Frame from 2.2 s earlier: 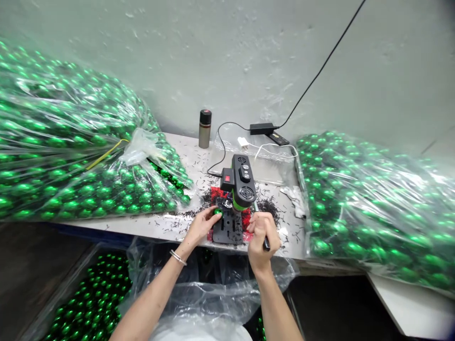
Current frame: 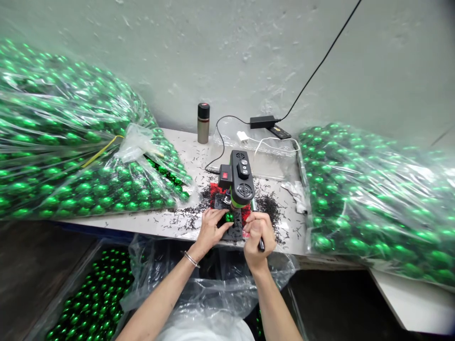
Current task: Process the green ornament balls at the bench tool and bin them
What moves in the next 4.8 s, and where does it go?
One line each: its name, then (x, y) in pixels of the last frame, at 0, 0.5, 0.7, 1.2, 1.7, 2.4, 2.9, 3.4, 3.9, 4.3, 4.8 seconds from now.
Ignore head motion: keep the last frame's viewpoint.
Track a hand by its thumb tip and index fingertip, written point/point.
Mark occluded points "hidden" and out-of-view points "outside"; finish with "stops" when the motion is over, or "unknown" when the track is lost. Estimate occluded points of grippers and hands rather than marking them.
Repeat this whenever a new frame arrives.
drill press lever with black grip: (260, 242) (253, 246) (253, 247) (271, 231) (265, 237) (262, 237) (263, 239) (263, 241) (252, 245) (272, 235) (263, 241)
green ornament ball: hidden hidden hidden hidden hidden (191, 194) (220, 213) (229, 217) (230, 218) (227, 220) hidden
left hand: (231, 221)/(230, 212) (231, 222)/(230, 212) (231, 222)/(231, 212) (227, 223)/(225, 213) (192, 202)/(196, 198) (195, 200)/(196, 193) (223, 212)/(222, 209) (231, 220)/(230, 212) (231, 221)/(229, 212) (229, 227)/(228, 216) (184, 192)/(185, 193)
right hand: (255, 223)/(245, 234) (250, 233)/(241, 237) (250, 233)/(241, 237) (262, 215)/(253, 231) (258, 215)/(251, 231) (257, 218)/(249, 233) (257, 219)/(248, 233) (256, 222)/(247, 234) (248, 232)/(240, 236) (260, 216)/(254, 230) (257, 219)/(249, 232)

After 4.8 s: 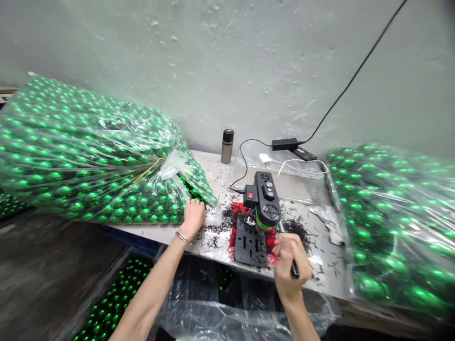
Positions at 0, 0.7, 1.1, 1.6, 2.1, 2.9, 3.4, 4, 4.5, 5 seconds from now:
drill press lever with black grip: (293, 268) (291, 267) (291, 268) (281, 273) (282, 275) (293, 265) (292, 267) (290, 268) (288, 271) (279, 273)
green ornament ball: hidden (239, 232) (251, 239) (252, 239) (252, 239) hidden hidden hidden hidden hidden
green ornament ball: hidden hidden hidden hidden hidden (214, 203) (214, 209) (247, 236) (252, 238) (253, 239)
left hand: (208, 209)/(209, 209) (244, 233)/(241, 228) (253, 242)/(253, 232) (254, 244)/(253, 234) (254, 242)/(252, 232) (214, 207)/(213, 204) (219, 209)/(219, 204) (250, 240)/(248, 230) (254, 242)/(253, 233) (253, 242)/(253, 233)
right hand: (284, 243)/(277, 256) (283, 245)/(275, 260) (283, 246)/(275, 261) (277, 257)/(268, 262) (278, 254)/(269, 262) (284, 242)/(276, 256) (284, 244)/(274, 256) (283, 246)/(275, 261) (281, 250)/(273, 261) (275, 258)/(267, 263)

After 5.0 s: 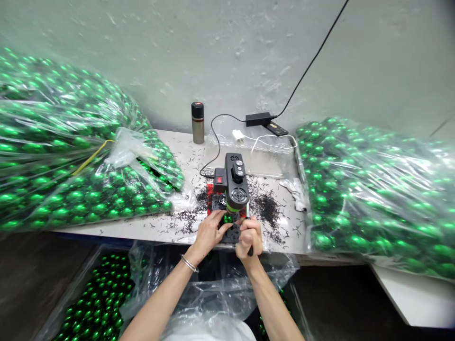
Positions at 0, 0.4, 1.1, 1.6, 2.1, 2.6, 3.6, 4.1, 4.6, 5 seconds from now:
drill press lever with black grip: (250, 248) (264, 241) (260, 243) (260, 243) (258, 245) (257, 246) (258, 248) (262, 243) (260, 245) (259, 245)
green ornament ball: hidden hidden hidden (196, 206) (224, 216) (226, 219) (227, 220) hidden hidden hidden
left hand: (228, 222)/(228, 213) (228, 224)/(227, 214) (187, 184)/(185, 181) (196, 205)/(196, 197) (225, 221)/(223, 209) (229, 224)/(228, 213) (230, 224)/(228, 213) (183, 199)/(186, 194) unknown
right hand: (246, 235)/(239, 240) (256, 223)/(248, 237) (252, 222)/(246, 237) (252, 223)/(245, 238) (251, 224)/(244, 238) (251, 226)/(244, 239) (253, 229)/(246, 240) (253, 222)/(248, 239) stops

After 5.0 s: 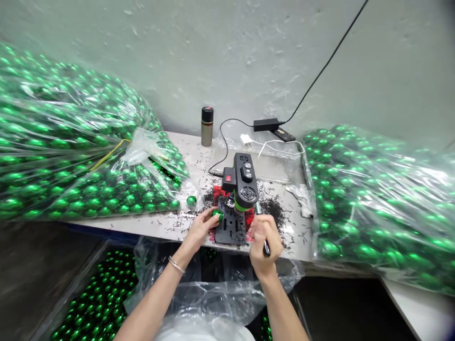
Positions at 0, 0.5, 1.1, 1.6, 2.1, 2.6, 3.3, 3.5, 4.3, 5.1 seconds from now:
drill press lever with black grip: (266, 246) (265, 248) (257, 250) (253, 251) (271, 240) (268, 244) (266, 246) (268, 245) (267, 248) (257, 251)
green ornament ball: (218, 215) (232, 219) (233, 219) (233, 223) (208, 274) hidden hidden hidden hidden hidden
green ornament ball: (191, 202) (191, 202) (191, 202) (191, 202) (191, 202) (196, 199) (222, 212) (227, 215) (233, 220) (234, 221)
left hand: (220, 216)/(219, 208) (234, 223)/(232, 213) (236, 225)/(234, 214) (237, 224)/(235, 214) (210, 221)/(206, 206) (203, 201)/(202, 196) (225, 212)/(224, 209) (231, 217)/(228, 210) (235, 223)/(233, 216) (235, 224)/(234, 217)
right hand: (259, 226)/(252, 240) (259, 227)/(252, 240) (254, 237)/(246, 243) (251, 236)/(245, 242) (264, 218)/(256, 234) (262, 223)/(251, 237) (259, 226)/(251, 239) (261, 224)/(252, 238) (259, 227)/(252, 239) (255, 239)/(246, 243)

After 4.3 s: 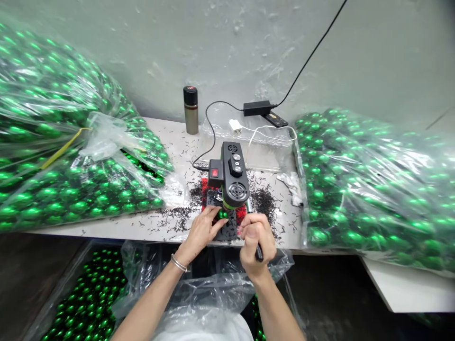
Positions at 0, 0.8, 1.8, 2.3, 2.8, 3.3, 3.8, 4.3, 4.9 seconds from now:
drill press lever with black grip: (258, 250) (248, 250) (260, 247) (258, 246) (258, 248) (257, 248) stops
green ornament ball: hidden hidden hidden hidden hidden (185, 193) (178, 204) (212, 211) (222, 215)
left hand: (225, 217)/(223, 211) (225, 219)/(224, 211) (164, 186)/(169, 179) (160, 156)/(145, 150) (170, 169)/(167, 167) (188, 198)/(186, 195) (185, 201)/(186, 193) (216, 211)/(216, 203) (227, 218)/(225, 209)
right hand: (249, 227)/(242, 240) (246, 237)/(236, 241) (251, 223)/(244, 240) (249, 225)/(242, 239) stops

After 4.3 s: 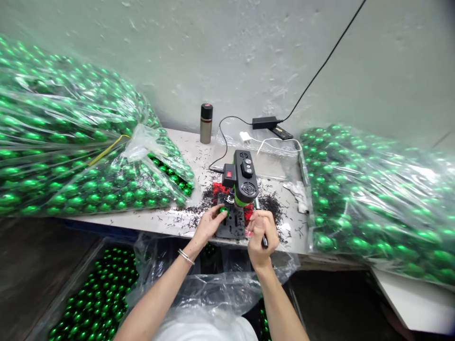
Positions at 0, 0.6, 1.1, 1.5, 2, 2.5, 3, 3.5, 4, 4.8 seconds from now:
drill press lever with black grip: (264, 239) (262, 240) (256, 243) (253, 243) (273, 233) (268, 235) (268, 235) (275, 228) (268, 237) (256, 242)
green ornament ball: (223, 211) (231, 215) (232, 216) (233, 216) (223, 252) hidden hidden hidden hidden hidden
green ornament ball: hidden hidden hidden hidden hidden (190, 188) (213, 213) (226, 215) (232, 217) (233, 216)
left hand: (226, 212)/(226, 205) (236, 219)/(234, 210) (237, 220)/(235, 211) (237, 220)/(235, 211) (219, 227)/(216, 213) (198, 191)/(195, 187) (215, 210)/(217, 206) (229, 218)/(228, 210) (235, 219)/(232, 210) (236, 221)/(234, 211)
right hand: (258, 221)/(249, 233) (257, 223)/(249, 234) (254, 230)/(245, 236) (252, 230)/(244, 237) (264, 210)/(258, 229) (260, 215)/(254, 231) (261, 216)/(254, 230) (265, 207)/(259, 224) (261, 217)/(253, 231) (252, 231)/(244, 235)

